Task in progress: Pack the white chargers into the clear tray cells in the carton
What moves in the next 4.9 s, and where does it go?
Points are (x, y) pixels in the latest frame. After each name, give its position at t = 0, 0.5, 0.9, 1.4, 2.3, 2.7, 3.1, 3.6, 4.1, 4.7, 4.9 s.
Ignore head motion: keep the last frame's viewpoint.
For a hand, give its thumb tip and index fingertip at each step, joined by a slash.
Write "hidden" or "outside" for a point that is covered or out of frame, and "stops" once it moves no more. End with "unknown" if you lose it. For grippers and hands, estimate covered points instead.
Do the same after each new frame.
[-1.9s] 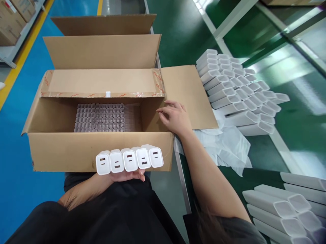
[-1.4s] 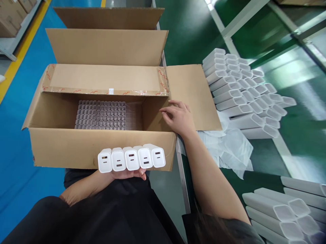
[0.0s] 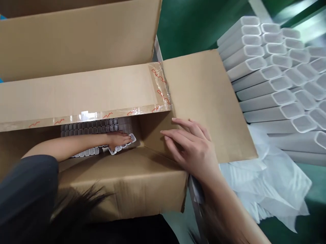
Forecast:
row of five white chargers: (123, 144) (134, 146) stops
row of five white chargers: hidden hidden hidden (108, 140) (68, 153) hidden hidden hidden hidden hidden hidden
left hand: (113, 150)/(131, 142) (135, 146)/(144, 149) (125, 143)/(138, 140) (105, 142)/(117, 145) (67, 156)/(80, 129) unknown
right hand: (168, 136)/(160, 135) (170, 136)/(161, 134) (170, 137)/(161, 134) (169, 137)/(161, 135) (167, 135)/(161, 135) (163, 137)/(158, 134) (161, 137)/(156, 133) stops

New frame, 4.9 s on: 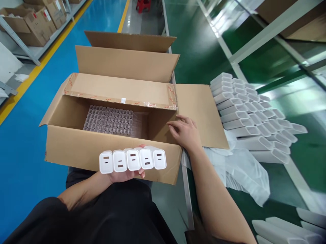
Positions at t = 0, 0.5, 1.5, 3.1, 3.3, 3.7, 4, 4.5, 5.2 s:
row of five white chargers: (133, 160) (131, 161) (120, 123) (144, 137) stops
row of five white chargers: hidden hidden hidden hidden hidden (124, 127) (124, 127) (104, 116) (124, 147)
left hand: (126, 151)/(143, 147) (127, 150)/(144, 147) (124, 119)/(129, 120) (140, 137)/(150, 139) (128, 129)/(137, 131) (122, 129)/(129, 132) (124, 131)/(132, 134) (97, 122)/(108, 103) (116, 146)/(124, 143)
right hand: (170, 126)/(166, 125) (171, 125)/(166, 124) (173, 124)/(167, 124) (177, 124)/(172, 122) (176, 124)/(171, 122) (176, 125)/(172, 122) (176, 124)/(172, 122) (174, 123)/(170, 123) (170, 125)/(166, 124)

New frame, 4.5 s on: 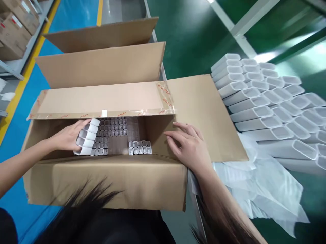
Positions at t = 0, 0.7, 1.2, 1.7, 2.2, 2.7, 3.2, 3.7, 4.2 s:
row of five white chargers: (88, 137) (100, 203) (118, 219) (123, 217) (124, 218) (125, 215) (124, 212) (124, 213) (121, 218)
left hand: (82, 146)/(90, 120) (86, 209)/(101, 194) (104, 224)/(120, 204) (112, 219)/(133, 195) (114, 219)/(134, 194) (115, 205)/(136, 194) (116, 204)/(130, 203) (116, 207)/(133, 198) (112, 220)/(123, 213)

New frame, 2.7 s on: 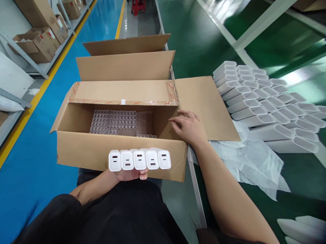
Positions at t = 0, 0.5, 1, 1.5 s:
left hand: (134, 151)/(148, 150) (134, 152)/(144, 155) (134, 152)/(146, 152) (131, 158)/(139, 159)

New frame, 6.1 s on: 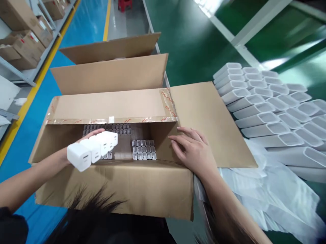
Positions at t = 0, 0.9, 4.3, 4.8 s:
row of five white chargers: (93, 148) (142, 170) (143, 138) (143, 138)
left hand: (95, 139)/(102, 131) (124, 191)/(148, 167) unknown

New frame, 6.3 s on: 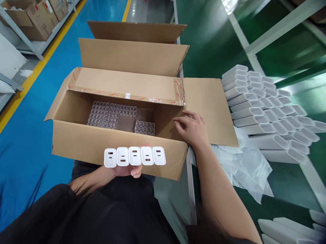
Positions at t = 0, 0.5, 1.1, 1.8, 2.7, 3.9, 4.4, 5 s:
row of five white chargers: (135, 156) (137, 157) (136, 159) (135, 159) (134, 159) (135, 151) (134, 178) (140, 162)
left hand: (128, 151)/(149, 146) (132, 151)/(151, 146) (133, 154)/(152, 147) (135, 150)/(153, 148) (135, 152)/(155, 148) (131, 151)/(135, 151) unknown
right hand: (176, 122)/(172, 121) (176, 122)/(172, 121) (176, 121)/(172, 121) (177, 121)/(172, 121) (177, 121)/(173, 121) (140, 161)/(141, 164) (141, 188)/(139, 169) (147, 174)/(145, 154)

